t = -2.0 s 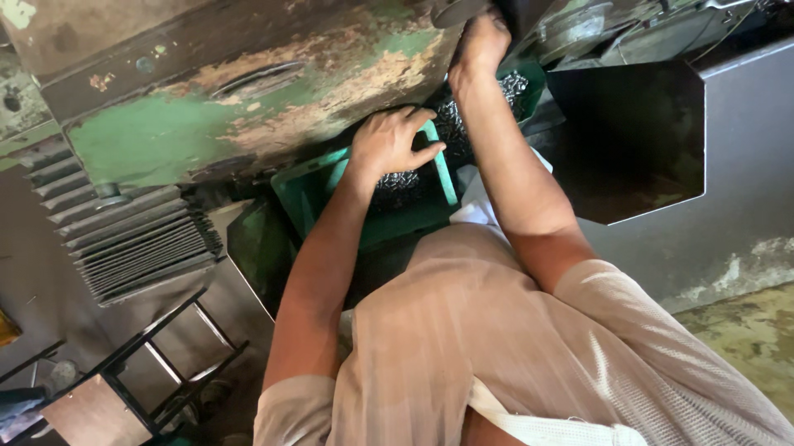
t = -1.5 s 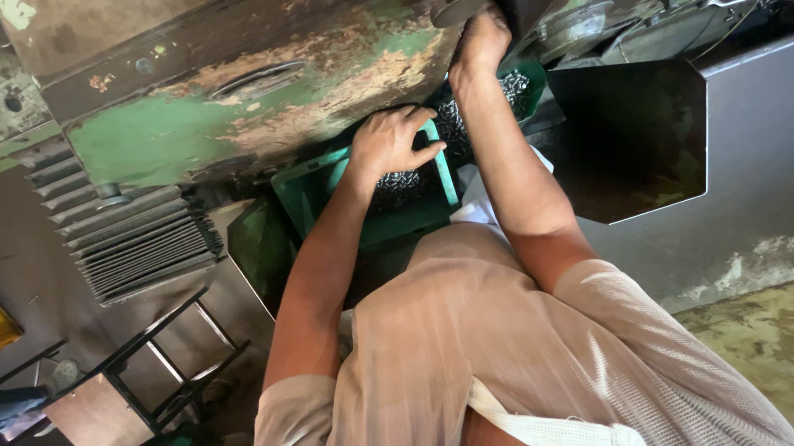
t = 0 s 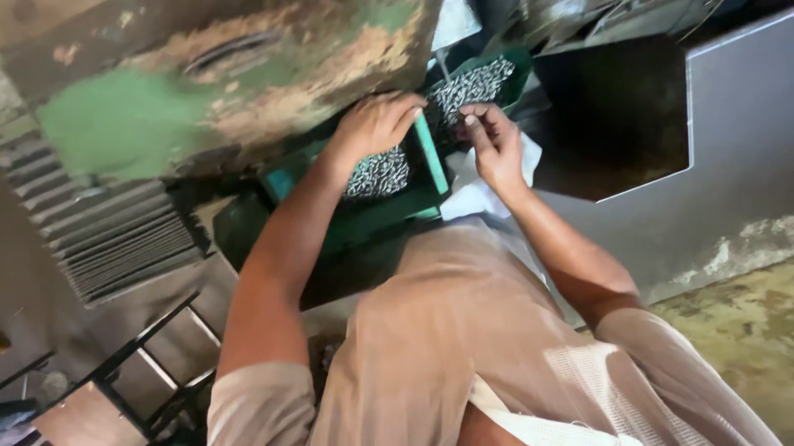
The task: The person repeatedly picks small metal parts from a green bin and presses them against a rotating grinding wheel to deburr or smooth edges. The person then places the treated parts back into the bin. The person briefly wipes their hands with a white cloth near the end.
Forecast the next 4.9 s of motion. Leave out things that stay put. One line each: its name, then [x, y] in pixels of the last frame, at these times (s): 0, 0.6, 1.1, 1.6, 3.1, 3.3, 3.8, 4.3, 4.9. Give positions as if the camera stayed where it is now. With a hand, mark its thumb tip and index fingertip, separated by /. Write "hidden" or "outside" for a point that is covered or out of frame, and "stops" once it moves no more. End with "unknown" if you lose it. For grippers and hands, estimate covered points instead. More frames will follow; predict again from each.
handful of small metal pins: hidden hidden hidden hidden [390, 181] [393, 177] [409, 195] [493, 152] [477, 74]
left hand: [416, 111]/[419, 102] [423, 108]/[427, 102] [422, 111]/[426, 105] [421, 114]/[424, 107] [420, 119]/[424, 112] [419, 119]/[422, 111] [418, 118]/[422, 110] [419, 121]/[419, 102] [391, 119]/[382, 99]
right hand: [469, 118]/[463, 113] [364, 200]/[350, 185] [342, 200]/[329, 190] [359, 197]/[350, 189] [401, 162]/[388, 170] [400, 166]/[390, 169] [412, 177]/[403, 178] [501, 129]/[493, 123] [488, 40]/[481, 42]

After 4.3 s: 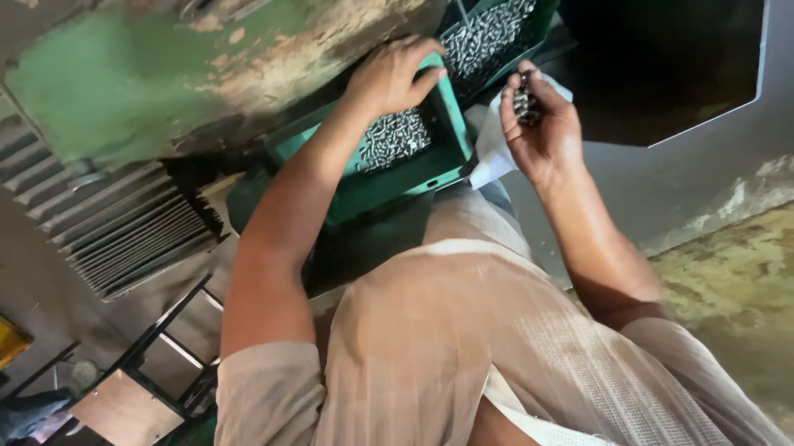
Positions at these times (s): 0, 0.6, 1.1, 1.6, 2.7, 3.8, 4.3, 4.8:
handful of small metal pins: [527, 102] [505, 11] outside outside hidden hidden hidden hidden
left hand: [440, 72]/[439, 50] [408, 72]/[397, 49] [406, 66]/[395, 46] [406, 69]/[394, 49] [405, 71]/[394, 51] [400, 66]/[398, 49] [392, 69]/[399, 52] [391, 71]/[396, 53]
right hand: [537, 73]/[527, 67] outside outside outside outside outside unknown

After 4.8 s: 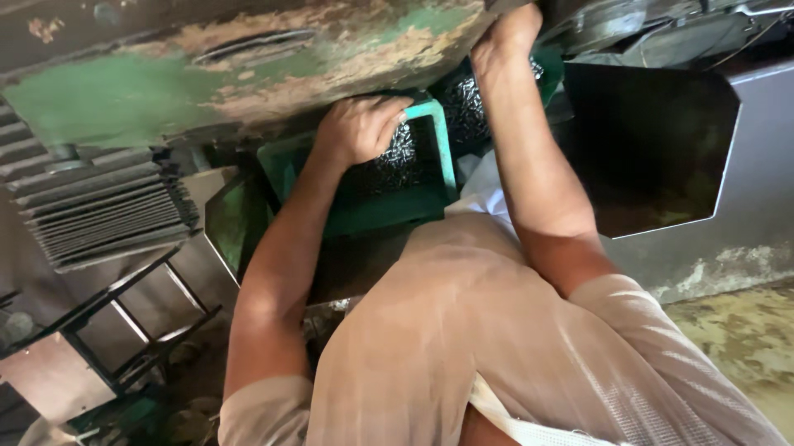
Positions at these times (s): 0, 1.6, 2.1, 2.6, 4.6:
right hand: outside outside/[511, 1] outside/[517, 3] outside unknown

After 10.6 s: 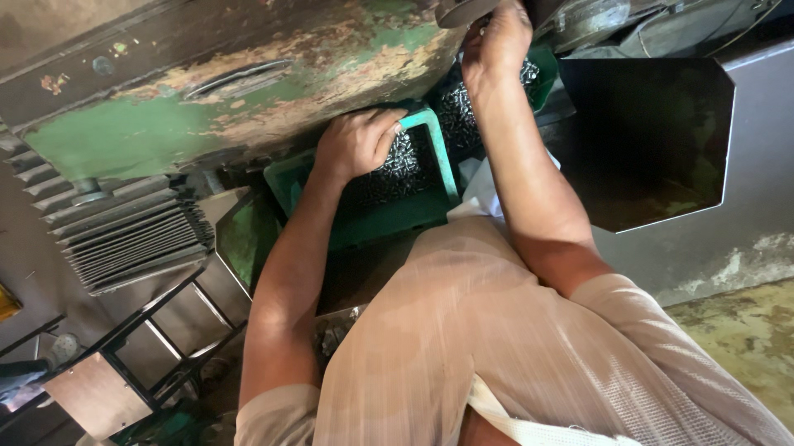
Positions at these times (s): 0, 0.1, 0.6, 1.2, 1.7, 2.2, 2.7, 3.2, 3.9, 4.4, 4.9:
handful of small metal pins: [484, 24] hidden hidden hidden hidden hidden hidden [472, 24] [468, 17] [467, 15] hidden
left hand: [395, 126]/[402, 112] [395, 126]/[402, 112] [397, 128]/[402, 115] [404, 123]/[408, 111] [445, 117]/[426, 105] [436, 120]/[420, 110] stops

